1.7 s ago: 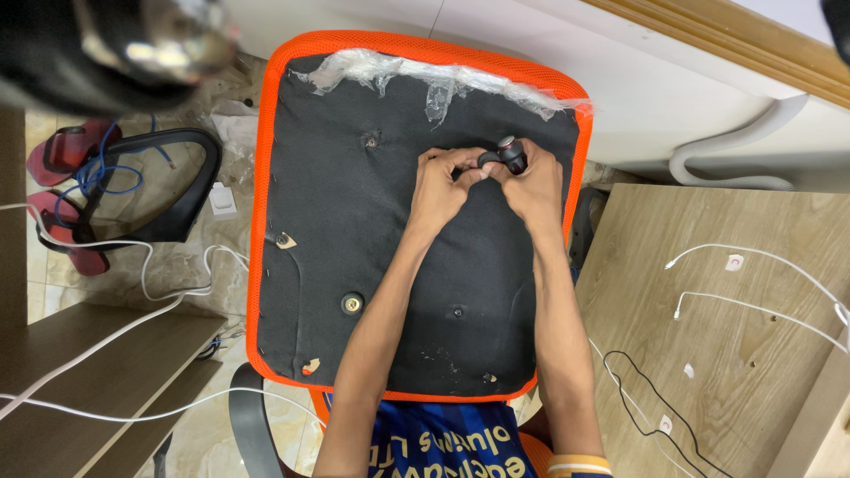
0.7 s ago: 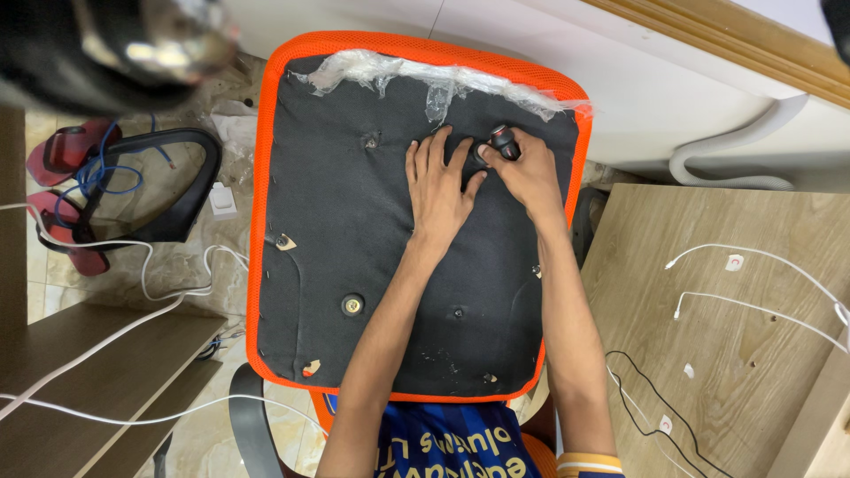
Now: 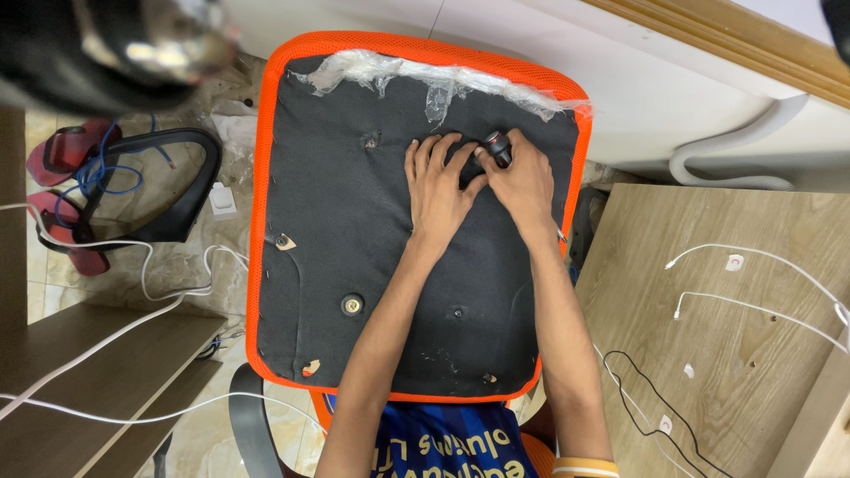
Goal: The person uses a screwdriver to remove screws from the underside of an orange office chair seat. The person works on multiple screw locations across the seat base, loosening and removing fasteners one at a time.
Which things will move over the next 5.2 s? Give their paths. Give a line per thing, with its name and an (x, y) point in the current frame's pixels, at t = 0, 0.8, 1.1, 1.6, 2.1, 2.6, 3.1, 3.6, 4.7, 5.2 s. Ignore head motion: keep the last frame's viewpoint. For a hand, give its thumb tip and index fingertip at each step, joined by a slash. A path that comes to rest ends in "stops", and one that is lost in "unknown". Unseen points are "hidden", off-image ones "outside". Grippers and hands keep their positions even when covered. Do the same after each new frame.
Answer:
black and red screwdriver: (497, 149) (501, 156) (504, 158) (557, 130) (563, 123) (546, 127) (524, 128) (523, 120) (525, 117) (537, 120)
left hand: (485, 179)/(472, 146) (468, 171)/(485, 143) (476, 168)/(475, 144) (461, 166)/(478, 140) (463, 168)/(480, 148) (489, 160)/(488, 153) (483, 160)/(489, 146) (482, 159)/(492, 146) (485, 164)/(492, 145) (488, 166)/(494, 148)
right hand: (480, 154)/(501, 155) (482, 165)/(492, 142) (484, 162)/(498, 155) (547, 130)/(566, 96) (553, 125)/(586, 85) (512, 127)/(550, 88) (489, 140)/(514, 104) (497, 133)/(513, 102) (500, 139)/(512, 115) (511, 141)/(520, 118)

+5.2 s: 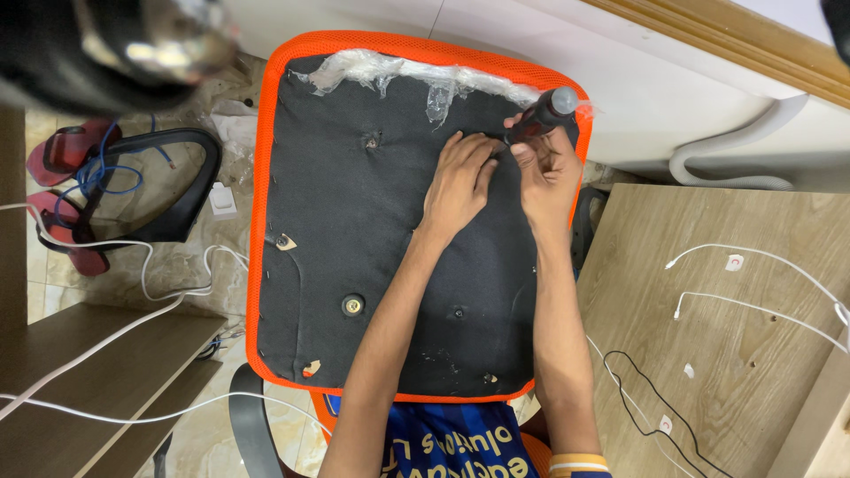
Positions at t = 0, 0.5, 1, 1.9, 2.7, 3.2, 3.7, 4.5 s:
black and red screwdriver: (538, 119) (523, 122) (541, 126) (549, 133) (535, 121) (537, 143) (534, 135) (547, 126)
right hand: (512, 140)/(521, 117) (492, 144)/(507, 120) (507, 142)/(527, 118) (506, 143)/(517, 124) (507, 143)/(514, 118) (502, 155)/(504, 125) (499, 151)/(506, 130) (506, 144)/(518, 121)

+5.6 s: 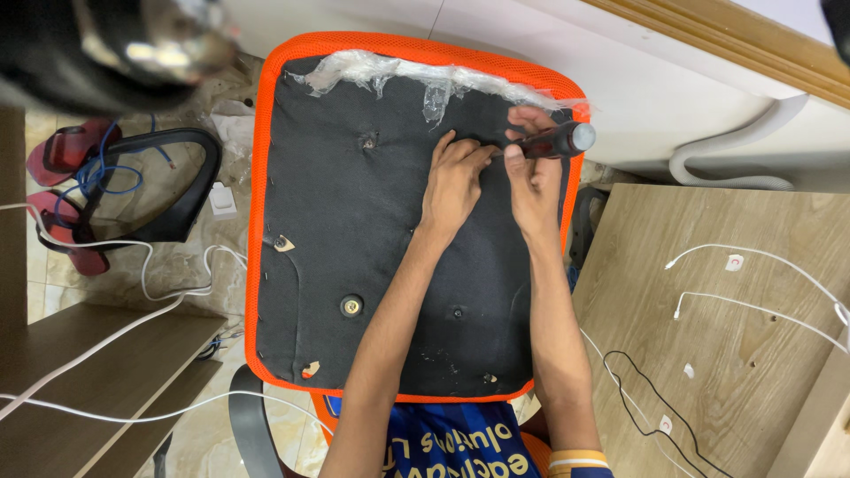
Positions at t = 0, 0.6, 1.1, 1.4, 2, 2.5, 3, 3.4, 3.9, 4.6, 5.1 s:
black and red screwdriver: (547, 143) (536, 135) (525, 117) (534, 136) (524, 123) (525, 117) (538, 128) (531, 133) (519, 123) (540, 130) (534, 121)
right hand: (508, 145)/(524, 111) (484, 146)/(504, 120) (496, 138)/(504, 115) (492, 149)/(505, 128) (490, 144)/(499, 127) (487, 140)/(518, 104) (487, 142)/(511, 116) (488, 144)/(518, 124) (481, 143)/(506, 119) (505, 149)/(510, 125) (504, 142)/(507, 119)

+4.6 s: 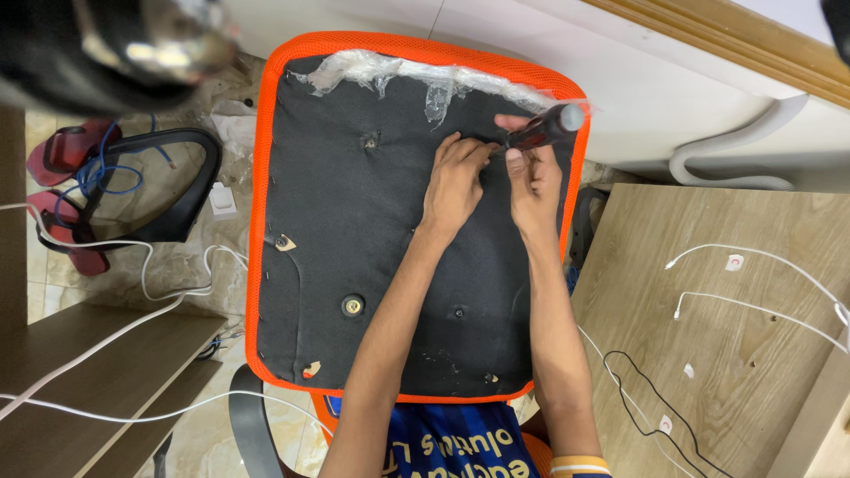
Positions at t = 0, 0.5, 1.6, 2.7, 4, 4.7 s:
black and red screwdriver: (539, 131) (533, 123) (476, 121) (511, 104) (493, 114) (484, 108)
orange chair seat with black underside: (409, 219) (409, 219) (388, 220) stops
left hand: (478, 165)/(495, 146) (478, 163)/(491, 144) (449, 155)/(458, 141) (461, 152)/(463, 139) stops
right hand: (504, 150)/(510, 126) (503, 143)/(507, 120) (454, 141)/(472, 119) (476, 128)/(493, 110) (464, 134)/(483, 121) (468, 135)/(474, 104)

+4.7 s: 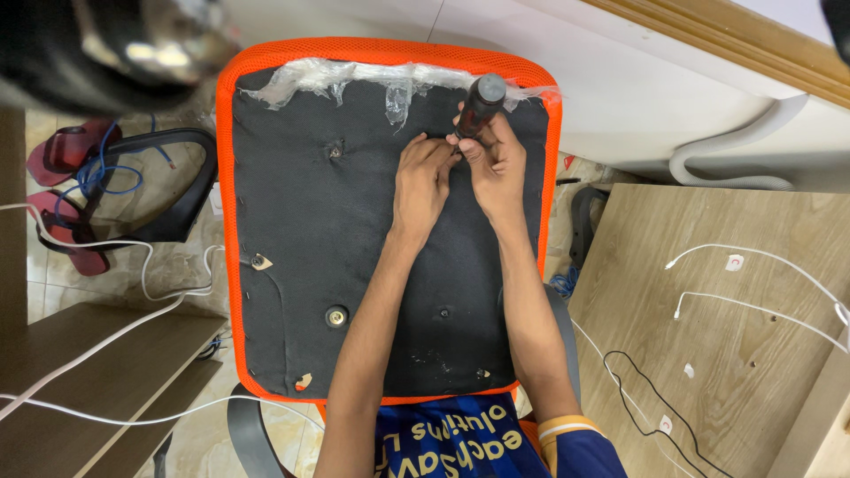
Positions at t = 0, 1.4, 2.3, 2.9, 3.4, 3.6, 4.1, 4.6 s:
black and red screwdriver: (475, 113) (480, 112) (488, 116) (473, 119) (479, 122) (489, 117) (459, 122) (468, 121)
right hand: (460, 140)/(466, 109) (462, 134)/(465, 114) (467, 136)/(464, 121) (454, 143)/(466, 121) (460, 144)/(461, 125) (462, 138)/(469, 120) (438, 142)/(458, 136) (451, 139)/(445, 127)

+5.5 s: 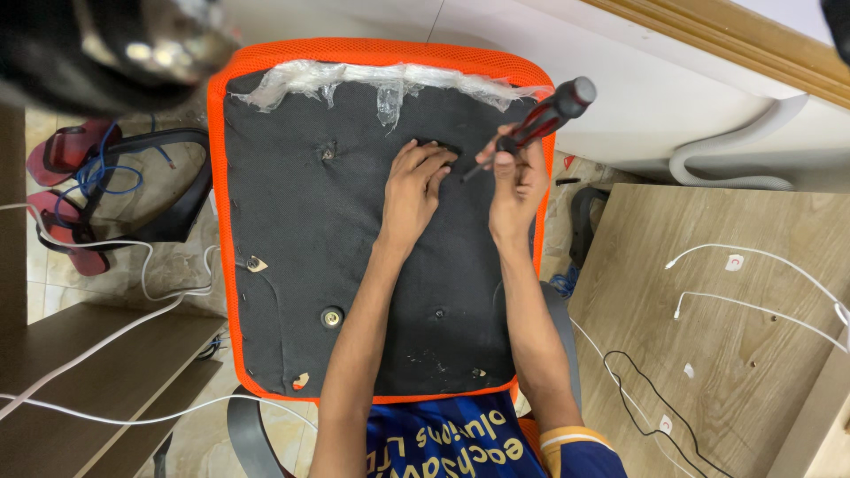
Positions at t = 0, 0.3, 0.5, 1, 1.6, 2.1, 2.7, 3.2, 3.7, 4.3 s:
black and red screwdriver: (534, 126) (527, 166) (519, 169) (518, 163) (515, 194) (509, 267) (523, 257) (512, 264) (503, 262) (498, 267)
orange chair seat with black underside: (379, 224) (383, 223) (387, 224) (393, 217) (400, 205) (403, 210) (407, 200) stops
left hand: (448, 168)/(453, 152) (455, 210)/(460, 190) (459, 222)/(464, 201) (470, 308)/(472, 271) (469, 261)/(472, 239) (444, 282)/(449, 270) (450, 253)/(456, 243) (448, 287)/(448, 271) (449, 269)/(455, 263) (465, 273)/(469, 270)
right hand: (500, 152)/(502, 132) (520, 187)/(504, 178) (512, 198)/(496, 191) (513, 185)/(499, 179) (507, 225)/(492, 213) (493, 288)/(481, 260) (498, 276)/(500, 244) (485, 269)/(492, 250) (478, 265)/(481, 253) (466, 269)/(477, 259)

